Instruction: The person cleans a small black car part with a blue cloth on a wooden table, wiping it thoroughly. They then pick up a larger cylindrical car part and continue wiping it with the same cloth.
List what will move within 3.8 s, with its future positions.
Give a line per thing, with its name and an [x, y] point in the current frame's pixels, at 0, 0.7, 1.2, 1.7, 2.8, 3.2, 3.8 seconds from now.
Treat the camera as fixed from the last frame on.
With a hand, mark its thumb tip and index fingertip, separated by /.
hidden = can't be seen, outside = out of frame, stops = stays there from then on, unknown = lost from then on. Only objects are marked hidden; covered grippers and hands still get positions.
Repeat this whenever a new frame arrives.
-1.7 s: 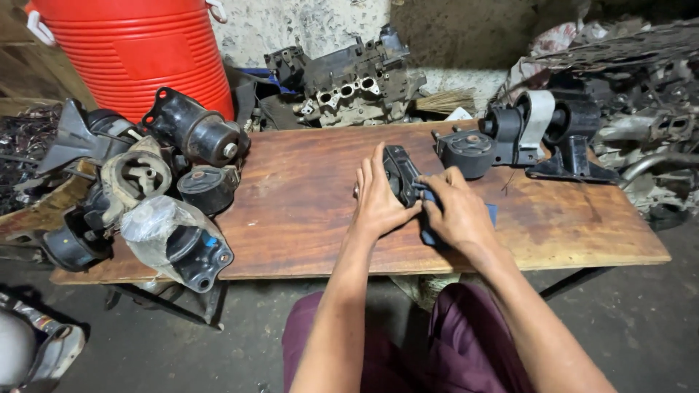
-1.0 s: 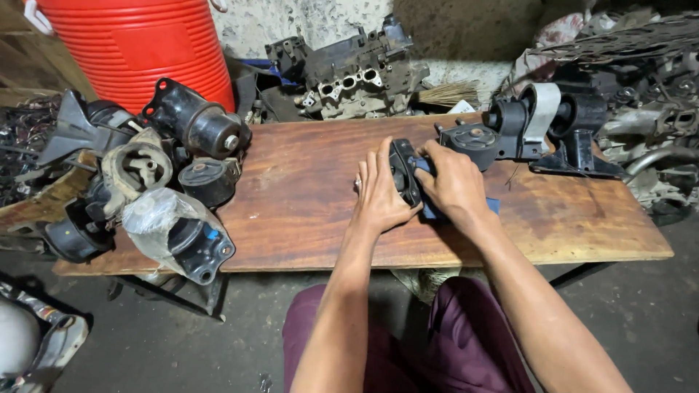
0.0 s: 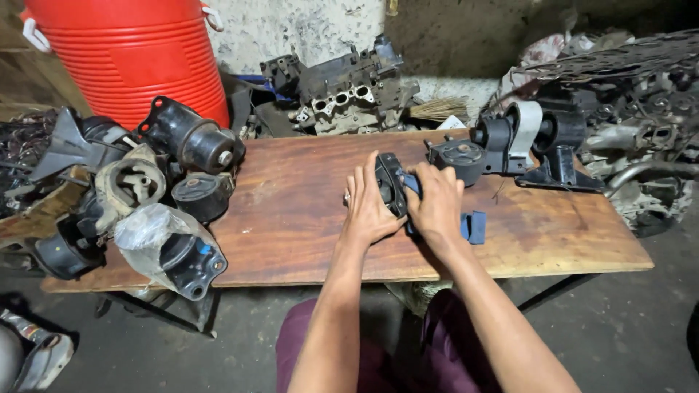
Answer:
small black engine mount: [390, 183] [383, 187] [383, 194] [376, 196] [361, 196] stops
blue cloth: [453, 218] [433, 216] [416, 206] [419, 203] [436, 220] [421, 217] [419, 219]
left hand: [404, 214]/[374, 153] [410, 189]/[347, 154] [379, 160]/[366, 172] [369, 169]/[372, 174] [358, 167]/[364, 185] [353, 169]/[367, 180] [347, 159]/[363, 172]
right hand: [407, 191]/[409, 176] [434, 186]/[430, 176] [405, 176]/[409, 168] [415, 174]/[412, 163] [364, 192]/[364, 177] [377, 221]/[371, 191] [386, 238]/[372, 207]

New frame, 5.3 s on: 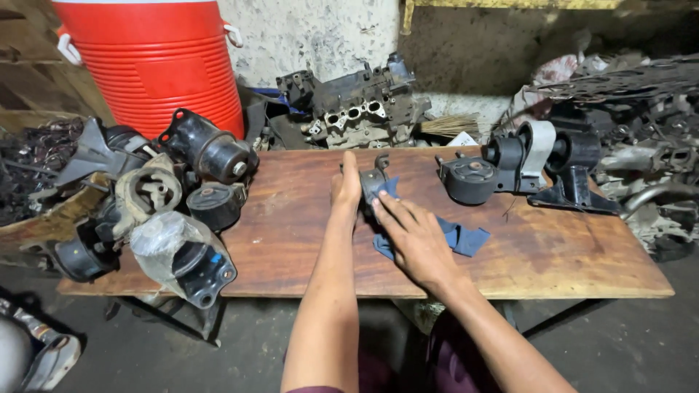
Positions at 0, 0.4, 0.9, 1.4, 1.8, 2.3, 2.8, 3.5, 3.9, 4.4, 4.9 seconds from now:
small black engine mount: [371, 186] [376, 199] [370, 210] stops
blue cloth: [442, 229] [404, 229] [436, 233] [441, 227] [443, 230] [449, 233] [459, 235] [454, 231] [455, 229] [449, 226] [448, 228]
left hand: [352, 149]/[350, 176] [361, 164]/[347, 188] [371, 160]/[363, 159] [354, 171]/[368, 177] [356, 172]/[368, 176] [358, 173]/[364, 173] [355, 180]/[363, 179] stops
right hand: [393, 232]/[376, 207] [401, 209]/[395, 190] [378, 200]/[367, 180] [391, 244]/[376, 235] [376, 234]/[382, 234] [377, 230]/[380, 225] [383, 235]/[381, 225] [393, 224]/[391, 227] [393, 228]/[389, 227] [389, 233]/[383, 230] [394, 233]/[391, 224]

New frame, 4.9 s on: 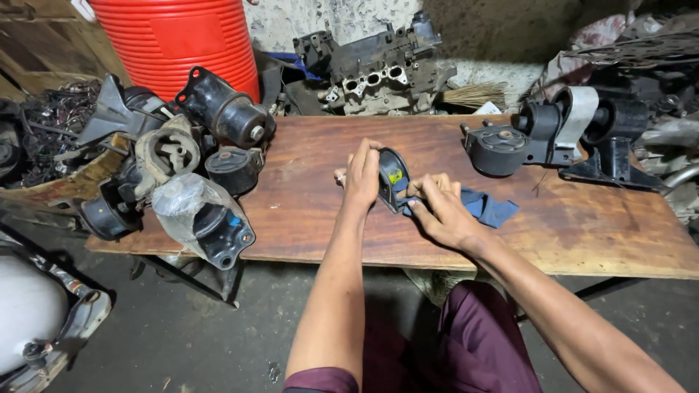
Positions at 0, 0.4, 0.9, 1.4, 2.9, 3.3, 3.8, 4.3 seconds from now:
small black engine mount: [392, 178] [392, 178] [394, 176] [395, 179] [391, 173] [413, 151] [425, 145] [405, 147]
blue cloth: [472, 203] [481, 204] [480, 205] [486, 213] [465, 218] [464, 231] [450, 205] [438, 222]
left hand: [373, 153]/[384, 150] [372, 153]/[383, 150] [372, 152]/[381, 147] [372, 155]/[382, 149] [410, 190]/[382, 149] [414, 120]/[402, 136] [381, 122]/[411, 137] [363, 138]/[402, 147]
right hand: [414, 207]/[411, 198] [418, 210]/[405, 199] [410, 205]/[409, 190] [412, 211]/[416, 203] [467, 202]/[478, 214] [455, 201]/[465, 198] [486, 166]/[483, 173] [451, 190]/[453, 187]

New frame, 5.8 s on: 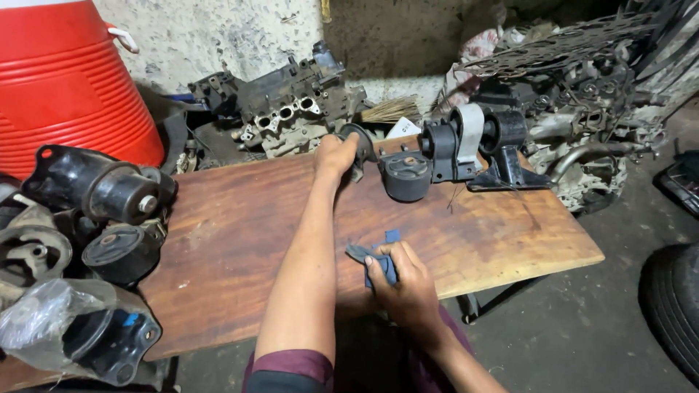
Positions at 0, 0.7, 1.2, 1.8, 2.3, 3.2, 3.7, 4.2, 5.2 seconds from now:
blue cloth: [379, 260] [374, 261] [313, 259] [322, 268] [314, 274] [307, 269] [364, 254] [418, 214] [396, 236]
large black cylindrical engine mount: [104, 188] [104, 188] [104, 188] [112, 189] [109, 189] [209, 187] [300, 233] stops
left hand: [355, 135]/[349, 155] [342, 167]/[346, 172] [222, 187]/[210, 178] [132, 180]/[58, 155] [98, 157]/[60, 161] [197, 150]/[196, 144] [297, 186]/[293, 182] [254, 209]/[253, 212] [256, 247]/[266, 253]
right hand: [373, 261]/[377, 257] [369, 258]/[376, 258] [297, 244]/[299, 241] [249, 265]/[255, 255] [239, 274]/[241, 266] [286, 238]/[287, 229] [416, 206]/[416, 209] [474, 186]/[461, 189] [400, 216]/[401, 221]

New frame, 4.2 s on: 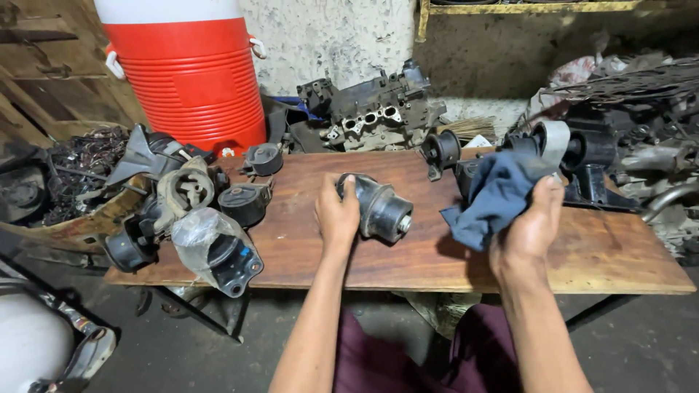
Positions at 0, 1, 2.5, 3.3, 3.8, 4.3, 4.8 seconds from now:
blue cloth: [491, 196] [465, 222] [442, 228] [421, 228] [429, 197] [430, 228] [431, 210]
large black cylindrical engine mount: [377, 209] [381, 206] [384, 214] [385, 209] [384, 217] [392, 214] [385, 215]
left hand: [349, 180]/[346, 183] [346, 209]/[352, 217] [360, 166]/[360, 180] [360, 158]/[360, 173] [365, 158]/[365, 172] stops
right hand: [548, 175]/[535, 178] [471, 205]/[471, 208] [432, 247]/[418, 231] [382, 251]/[392, 237] [383, 202]/[396, 198] [403, 183]/[401, 191] [404, 227]/[401, 206]

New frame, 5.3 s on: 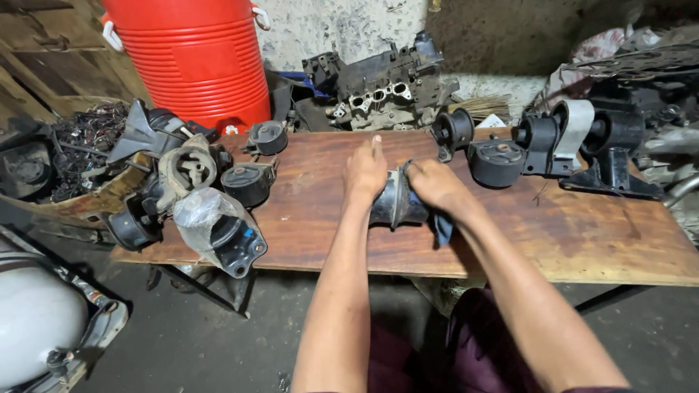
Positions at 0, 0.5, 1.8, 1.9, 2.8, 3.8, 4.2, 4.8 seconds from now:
blue cloth: [440, 221] [429, 224] [419, 207] [420, 204] [408, 186] [459, 204] [414, 194] [425, 201]
large black cylindrical engine mount: [398, 201] [395, 198] [389, 199] [389, 199] [389, 199] [393, 179] [394, 180] [389, 187]
left hand: [377, 137]/[376, 149] [375, 136]/[374, 149] [369, 140]/[372, 152] [370, 139]/[374, 151] [371, 140]/[373, 150] [383, 152]/[383, 158] [386, 159]/[390, 181] [374, 150]/[378, 150]
right hand: [402, 170]/[402, 180] [411, 183]/[410, 187] [402, 171]/[405, 180] [401, 171]/[405, 185] [406, 190]/[405, 188] [469, 198]/[467, 179] [405, 205]/[402, 180] [379, 220]/[397, 215]

